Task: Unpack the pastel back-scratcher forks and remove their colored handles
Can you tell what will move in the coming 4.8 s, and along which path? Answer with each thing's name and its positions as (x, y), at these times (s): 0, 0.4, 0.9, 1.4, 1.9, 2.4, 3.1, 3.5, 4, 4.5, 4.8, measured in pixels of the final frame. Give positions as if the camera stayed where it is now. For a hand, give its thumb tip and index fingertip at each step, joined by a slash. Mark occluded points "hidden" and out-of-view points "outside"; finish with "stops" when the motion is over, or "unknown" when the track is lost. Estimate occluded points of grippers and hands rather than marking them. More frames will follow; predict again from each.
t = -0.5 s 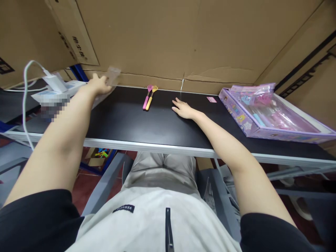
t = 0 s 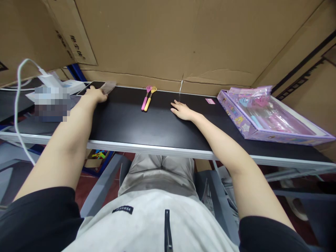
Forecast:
clear plastic sleeve: hidden hidden hidden hidden hidden (257, 110) (223, 73) (201, 92) (201, 94) (195, 96) (205, 95)
purple back-scratcher fork: hidden hidden hidden hidden hidden hidden (210, 83) (198, 95) (197, 95) (191, 96) (185, 97)
small purple label card: hidden hidden hidden hidden hidden (236, 85) (261, 42) (237, 80) (237, 82) (228, 87) (237, 93)
left hand: (109, 94)/(100, 91) (113, 96)/(100, 90) (141, 88)/(139, 88) (152, 101)/(153, 98) (152, 100)/(153, 98) (152, 100)/(153, 96) (165, 98)/(168, 92) (171, 104)/(172, 102) (168, 101)/(170, 100) (162, 102)/(164, 101) (157, 101)/(159, 99)
right hand: (170, 109)/(170, 103) (170, 109)/(169, 103) (171, 109)/(170, 104) (192, 90)/(192, 85) (237, 96)/(236, 101) (240, 105)/(241, 103) (210, 70)/(216, 72) (206, 81)/(205, 85) (209, 82)/(205, 84) (220, 81)/(209, 84) (230, 88)/(220, 84)

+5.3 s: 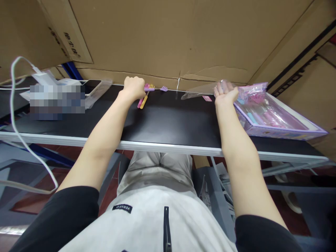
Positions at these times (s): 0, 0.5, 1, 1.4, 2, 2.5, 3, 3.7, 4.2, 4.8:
clear plastic sleeve: (213, 91) (202, 91) (198, 92) (195, 93) (187, 99) (179, 121) (166, 125) (163, 122) (160, 124) (163, 123)
purple back-scratcher fork: (149, 89) (151, 96) stops
small purple label card: (242, 92) (232, 90) (229, 90) (227, 89) (199, 91) (174, 93) (171, 94) (175, 96) stops
left hand: (142, 95)/(143, 94) (147, 106)/(150, 100) (151, 104)/(149, 100) (151, 101)/(148, 98) (155, 98)/(152, 97) (171, 92)/(171, 98) (168, 97)/(166, 97) (170, 99)/(168, 101) (169, 101)/(167, 101) (171, 101)/(170, 100)
right hand: (237, 86)/(229, 80) (227, 83)/(219, 78) (223, 81)/(214, 80) (219, 77)/(208, 80) (204, 79)/(199, 83) (172, 97)/(172, 98) (172, 95)/(175, 94) (178, 94)/(180, 95) stops

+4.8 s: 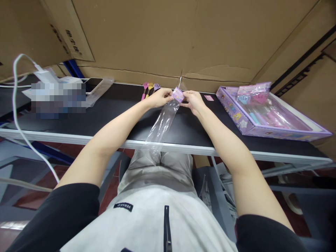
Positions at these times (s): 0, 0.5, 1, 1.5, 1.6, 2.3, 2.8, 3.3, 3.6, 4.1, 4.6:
clear plastic sleeve: (164, 122) (157, 120) (153, 119) (153, 118) (154, 118) (155, 113) (156, 113) (156, 114) (156, 113) (159, 109) (156, 110)
small purple label card: (178, 95) (175, 92) (173, 94) (174, 92) (172, 93) (210, 93) (210, 96) stops
left hand: (173, 100)/(172, 99) (167, 95)/(167, 96) (166, 95)/(165, 97) (166, 92)/(164, 94) (165, 92)/(164, 94) (156, 88)/(156, 88) (156, 88)/(157, 89) (157, 89)/(158, 90) (157, 90)/(159, 90) (157, 87)/(157, 87) (165, 86)/(164, 88)
right hand: (181, 94)/(183, 94) (177, 91)/(181, 93) (177, 94)/(179, 95) (174, 91)/(179, 94) (172, 91)/(178, 95) (211, 88)/(212, 88) (214, 98)/(214, 96) (208, 98)/(216, 94) (207, 99)/(213, 95) (197, 91)/(200, 81) (174, 92)/(169, 85)

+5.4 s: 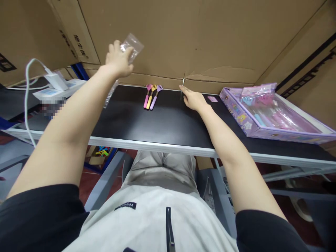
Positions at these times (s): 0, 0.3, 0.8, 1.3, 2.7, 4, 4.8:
clear plastic sleeve: (120, 70) (115, 78) (110, 87) (110, 87) (106, 93) stops
clear plastic sleeve: hidden hidden hidden hidden hidden (264, 105) (215, 81)
blue back-scratcher fork: (257, 114) (257, 114) (257, 114) (257, 114) (257, 114) (253, 95) (205, 85)
small pink label card: hidden hidden hidden hidden hidden (249, 82) (248, 57)
right hand: (185, 98)/(178, 85) (186, 102)/(180, 92) (186, 102)/(181, 92) (186, 102)/(181, 94) (198, 88)/(195, 85) (246, 99)/(260, 92) (211, 74)/(214, 72)

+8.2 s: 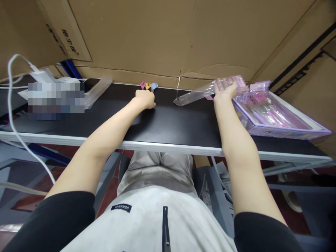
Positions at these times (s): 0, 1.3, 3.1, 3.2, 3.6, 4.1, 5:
clear plastic sleeve: (209, 92) (172, 125) (159, 113) stops
blue back-scratcher fork: (151, 94) (150, 103) stops
small pink label card: (239, 84) (174, 89) hidden hidden (207, 96) stops
left hand: (153, 105)/(150, 97) (168, 94)/(168, 96) (157, 91)/(158, 91) stops
right hand: (234, 80)/(230, 78) (169, 95)/(171, 95) unknown

